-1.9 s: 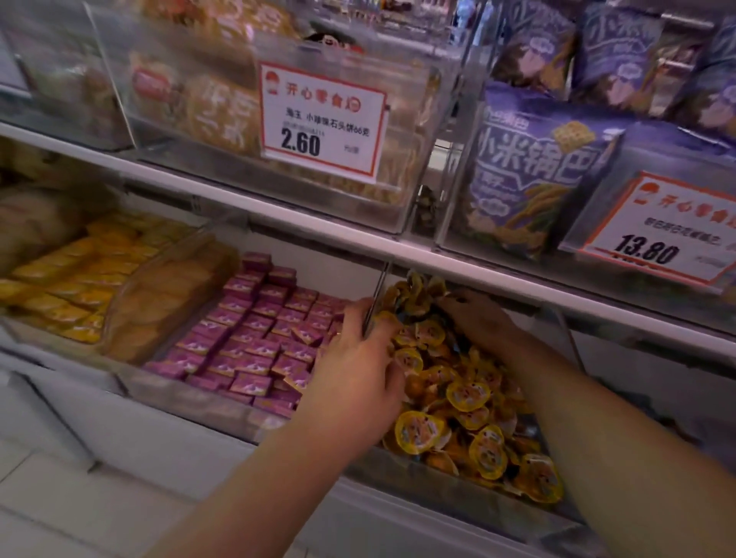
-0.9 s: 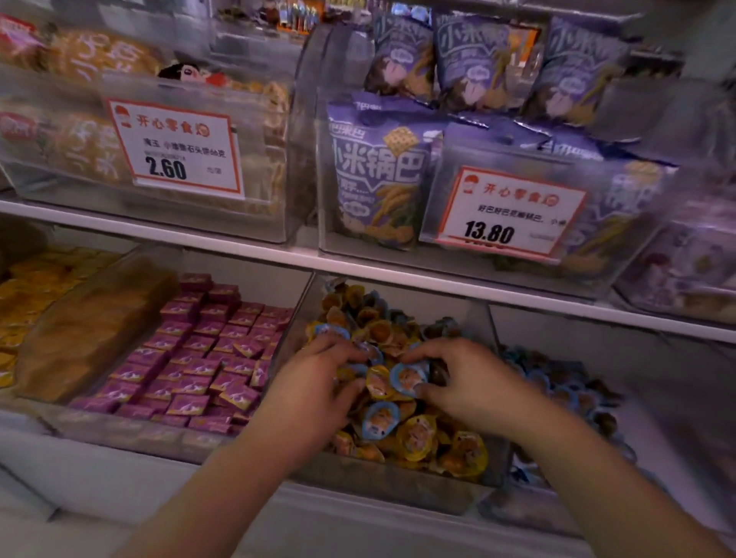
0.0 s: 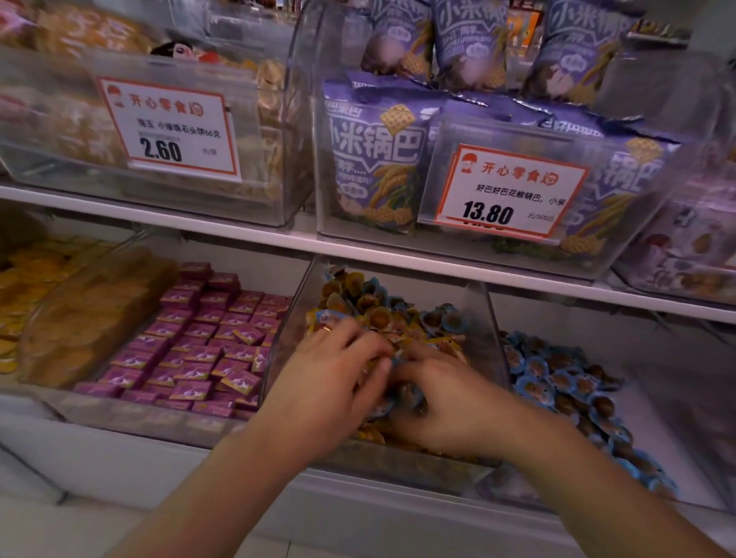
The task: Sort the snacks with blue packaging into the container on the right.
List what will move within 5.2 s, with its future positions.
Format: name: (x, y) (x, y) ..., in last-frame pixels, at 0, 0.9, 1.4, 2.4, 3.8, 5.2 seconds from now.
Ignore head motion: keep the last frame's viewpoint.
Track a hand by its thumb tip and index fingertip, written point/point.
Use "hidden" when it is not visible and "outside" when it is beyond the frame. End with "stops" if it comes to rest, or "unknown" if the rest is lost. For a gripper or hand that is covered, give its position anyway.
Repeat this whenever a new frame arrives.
bunch of blue snack cups: (405, 397) (424, 352) (514, 334) hidden hidden hidden
blue snack cup: (377, 385) (383, 318) (487, 335) hidden hidden hidden
blue snack cup: (331, 318) (331, 318) (331, 318) (331, 318) hidden (366, 334)
bunch of blue snack cups: hidden hidden hidden (446, 387) (372, 331) (404, 345)
left hand: (385, 364)/(390, 353) (381, 323)/(386, 311) (463, 352)/(462, 301) (406, 395)/(423, 369) (357, 354)/(352, 295) (378, 347)/(376, 332)
right hand: (384, 414)/(372, 389) (426, 322)/(408, 323) (496, 315)/(477, 323) (472, 394)/(441, 366) (350, 344)/(347, 328) (400, 331)/(395, 341)

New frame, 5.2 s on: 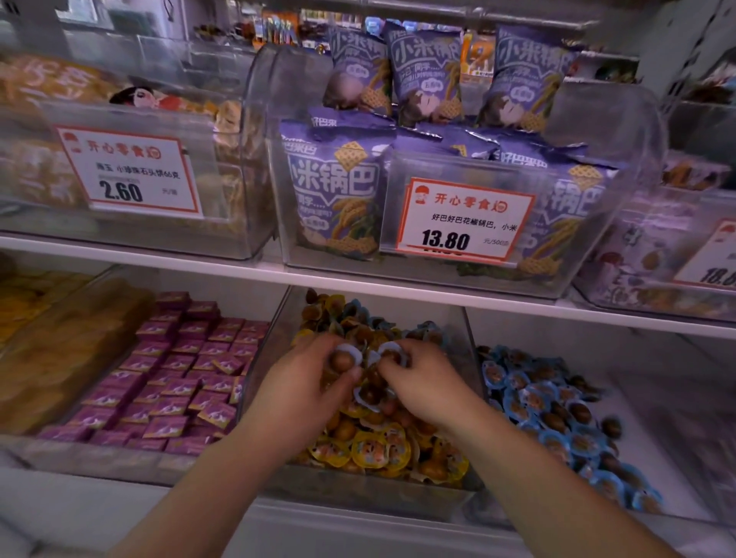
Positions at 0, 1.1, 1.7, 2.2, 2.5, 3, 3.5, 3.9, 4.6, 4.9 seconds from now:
bunch of blue snack cups: (383, 368) (422, 357) hidden hidden hidden hidden hidden hidden hidden hidden
blue snack cup: hidden hidden hidden hidden hidden hidden hidden hidden (365, 369) (343, 385)
left hand: (356, 372)/(354, 357) (424, 378)/(414, 311) (418, 383)/(423, 362) (355, 386)/(352, 365) (345, 390)/(335, 350) (344, 385)/(309, 322) (353, 384)/(324, 320) (370, 396)/(364, 364) (352, 361)/(355, 371) (343, 356)/(340, 367)
right hand: (379, 354)/(374, 364) (396, 338)/(379, 350) (600, 356)/(585, 355) (401, 336)/(389, 318) (350, 301)/(358, 312) (309, 302)/(316, 323) (332, 337)/(333, 354) (389, 394)/(361, 384) (409, 388)/(402, 395) (364, 439)/(362, 410)

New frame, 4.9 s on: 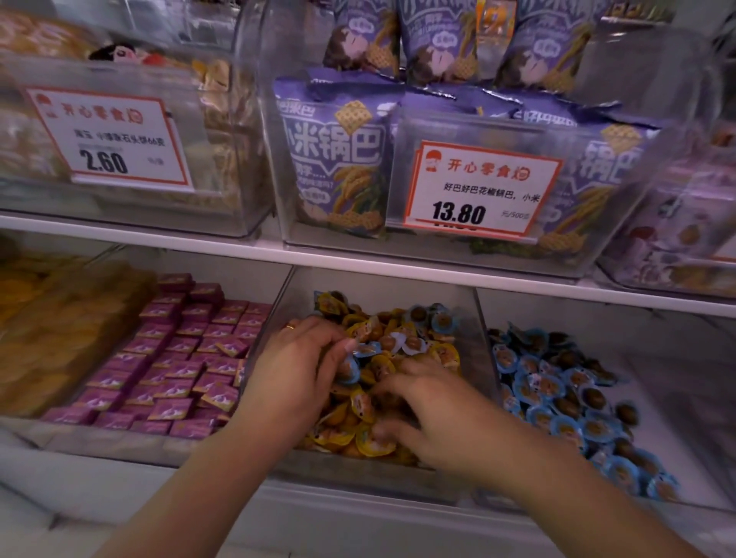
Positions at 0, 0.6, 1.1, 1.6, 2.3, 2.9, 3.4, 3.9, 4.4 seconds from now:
bunch of blue snack cups: hidden (439, 347) (418, 397) (436, 359) hidden hidden hidden hidden hidden
blue snack cup: (347, 368) (359, 347) (415, 356) (371, 377) hidden hidden hidden hidden hidden
blue snack cup: hidden hidden hidden hidden (345, 343) (323, 339) (348, 347) (331, 314) (329, 316)
left hand: (347, 339)/(344, 350) (369, 360)/(377, 332) (421, 372)/(428, 314) (383, 402)/(377, 365) (448, 409)/(456, 385) (302, 323)/(322, 316) (355, 353)/(344, 331) (310, 299)/(334, 316) (306, 299)/(331, 312)
right hand: (369, 423)/(367, 394) (433, 323)/(423, 313) (408, 311)/(368, 332) (417, 347)/(410, 360) (534, 338)/(532, 355) (417, 377)/(401, 347) (375, 346)/(370, 339) (389, 369)/(379, 343) (372, 371)/(349, 334)

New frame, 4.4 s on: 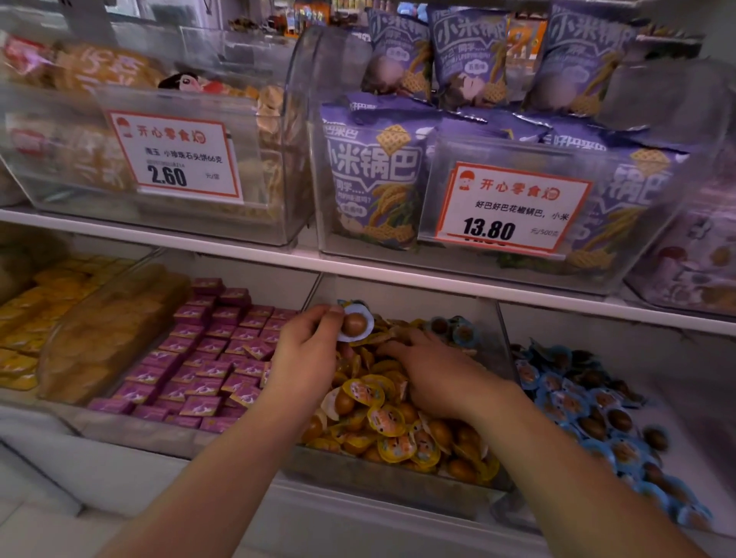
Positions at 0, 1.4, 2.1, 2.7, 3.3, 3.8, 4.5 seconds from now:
left hand: (334, 306)/(358, 320) (486, 413)/(456, 308) (386, 361)/(383, 349) (370, 356)/(378, 339) (372, 353)/(377, 328) (478, 369)/(467, 311) (452, 345)/(457, 323)
right hand: (394, 379)/(372, 343) (438, 362)/(422, 344) (481, 347)/(460, 322) (434, 330)/(431, 317) (396, 343)/(394, 339) (451, 340)/(418, 337) (527, 356)/(512, 335)

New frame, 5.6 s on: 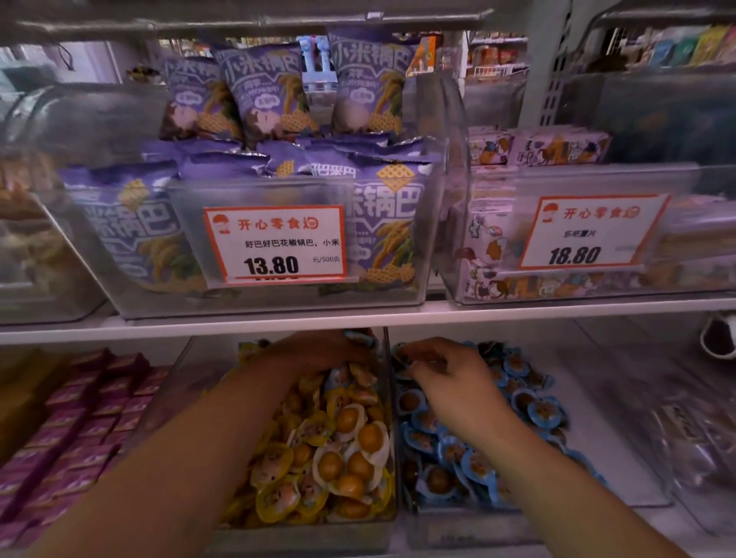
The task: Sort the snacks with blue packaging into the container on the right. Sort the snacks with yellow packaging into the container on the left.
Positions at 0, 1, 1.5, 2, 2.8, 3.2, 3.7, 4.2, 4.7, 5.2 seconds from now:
blue snack cup: (360, 338) (241, 390) (239, 410) (266, 443) (297, 418) hidden hidden hidden hidden hidden
bunch of blue snack cups: hidden (318, 408) (304, 367) (323, 413) (314, 417) (377, 390) hidden hidden hidden hidden
handful of yellow snack cups: hidden hidden hidden hidden hidden hidden hidden (291, 386) (278, 399) (254, 391)
left hand: (374, 353)/(371, 352) (270, 395)/(288, 379) (256, 411)/(272, 397) (273, 446)/(271, 426) (307, 411)/(291, 393) (349, 436)/(325, 341) (358, 481)/(357, 450) (268, 432)/(272, 432) (257, 423)/(252, 398) (242, 408)/(222, 359)
right hand: (415, 360)/(398, 348) (307, 369)/(272, 384) (293, 365)/(298, 354) (303, 376)/(297, 403) (279, 368)/(244, 388) (359, 371)/(350, 375) (462, 342)/(453, 350) (295, 393)/(295, 367) (300, 392)/(323, 382) (272, 358)/(263, 366)

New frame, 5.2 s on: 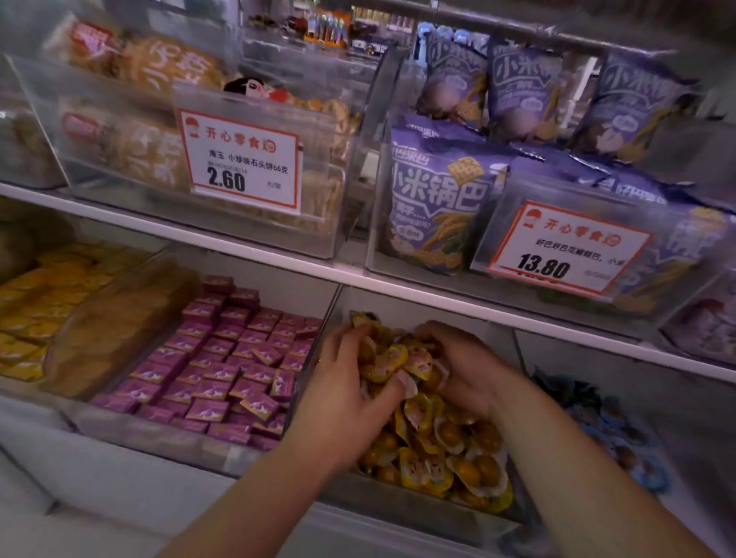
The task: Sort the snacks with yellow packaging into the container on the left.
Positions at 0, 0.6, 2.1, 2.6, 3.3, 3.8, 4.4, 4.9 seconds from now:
left hand: (406, 376)/(373, 324) (448, 412)/(433, 364) (269, 408)/(292, 378) (302, 401)/(303, 358) (311, 372)/(307, 335) (312, 370)/(313, 339) (316, 372)/(324, 348) (383, 423)/(389, 383)
right hand: (408, 336)/(397, 341) (454, 350)/(436, 349) (381, 475)/(376, 414) (378, 378)/(388, 359) (365, 396)/(368, 373) (322, 366)/(333, 336) (413, 396)/(402, 369) (360, 390)/(355, 358)

